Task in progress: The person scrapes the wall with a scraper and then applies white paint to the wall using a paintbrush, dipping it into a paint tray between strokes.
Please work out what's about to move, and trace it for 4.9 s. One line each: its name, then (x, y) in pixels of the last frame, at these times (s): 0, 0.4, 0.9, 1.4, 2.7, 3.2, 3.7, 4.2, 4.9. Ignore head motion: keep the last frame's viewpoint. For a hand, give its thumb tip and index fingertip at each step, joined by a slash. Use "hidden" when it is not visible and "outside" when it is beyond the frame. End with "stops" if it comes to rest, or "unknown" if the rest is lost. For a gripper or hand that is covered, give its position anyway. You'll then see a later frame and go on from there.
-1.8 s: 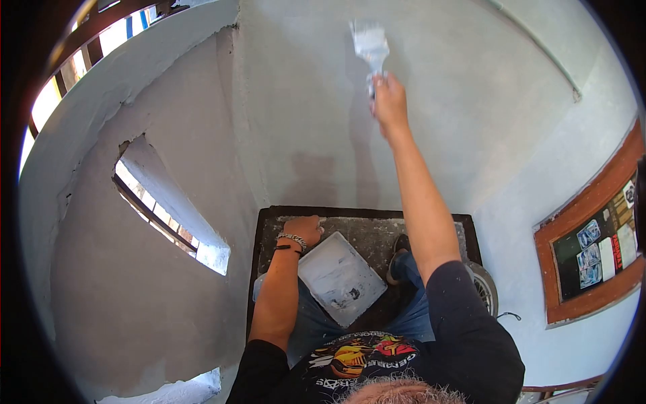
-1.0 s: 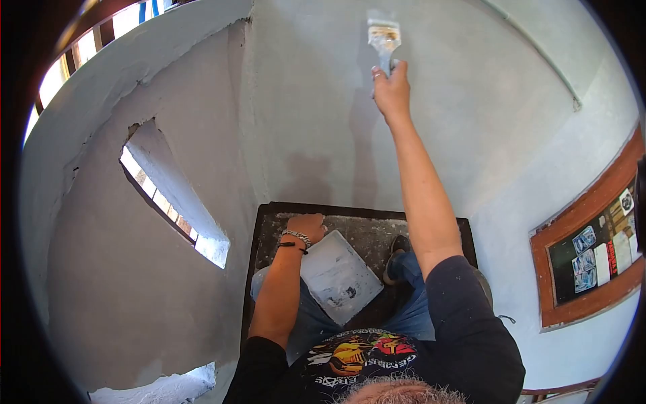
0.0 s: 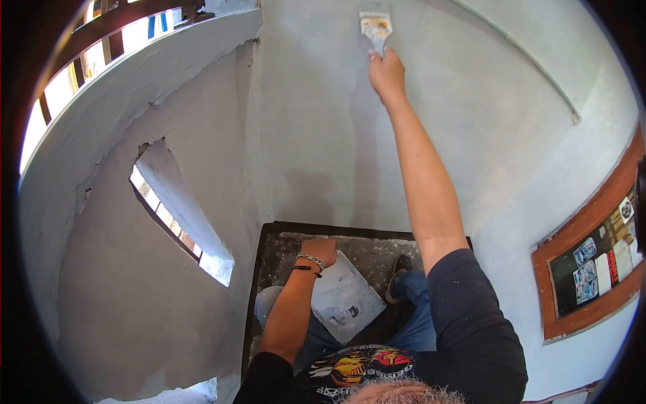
white paintbrush: (376, 31) (372, 137) (395, 156) (416, 157) (400, 208) (405, 189) (384, 169) (361, 182) (382, 119)
left hand: (334, 252)/(329, 248) (334, 256)/(328, 251) (341, 256)/(336, 250) (350, 255)/(344, 250) (351, 254)/(346, 248) (342, 245)/(336, 240) (340, 246)/(333, 242) (339, 250)/(333, 245) (340, 252)/(334, 247)
right hand: (372, 53)/(377, 59) (376, 157)/(376, 159) (394, 172)/(395, 178) (419, 168)/(414, 172) (403, 218)/(399, 219) (406, 207)/(401, 211) (389, 182)/(383, 185) (361, 201)/(358, 204) (380, 143)/(372, 144)

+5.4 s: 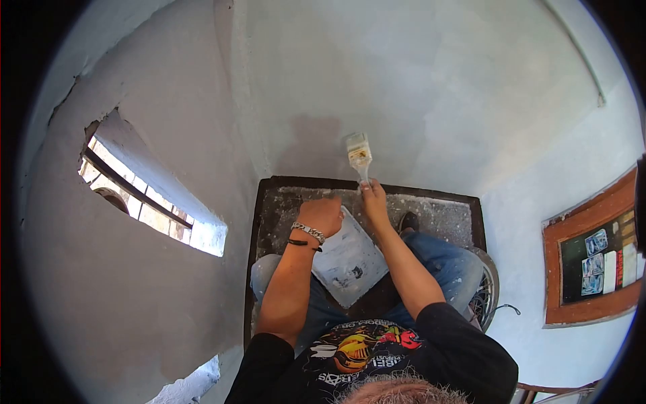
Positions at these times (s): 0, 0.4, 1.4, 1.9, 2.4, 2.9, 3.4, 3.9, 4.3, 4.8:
white paintbrush: (360, 161) (369, 66) (336, 140) (342, 97) (352, 97) (345, 102) (330, 98) (334, 171) (357, 242) (382, 224)
left hand: (340, 215)/(334, 208) (341, 216)/(335, 211) (337, 218)/(332, 213) (338, 218)/(331, 212) (340, 218)/(333, 212) (336, 218)/(328, 215) (335, 217)/(327, 213) (321, 209)/(310, 208) (321, 205)/(317, 197) (339, 255)/(332, 241)
right hand: (365, 180)/(362, 184) (365, 105)/(374, 99) (342, 149)/(344, 154) (346, 122)/(343, 133) (351, 122)/(346, 128) (344, 132)/(343, 131) (333, 130)/(336, 129) (334, 193)/(342, 183) (360, 260)/(366, 255) (377, 245)/(378, 239)

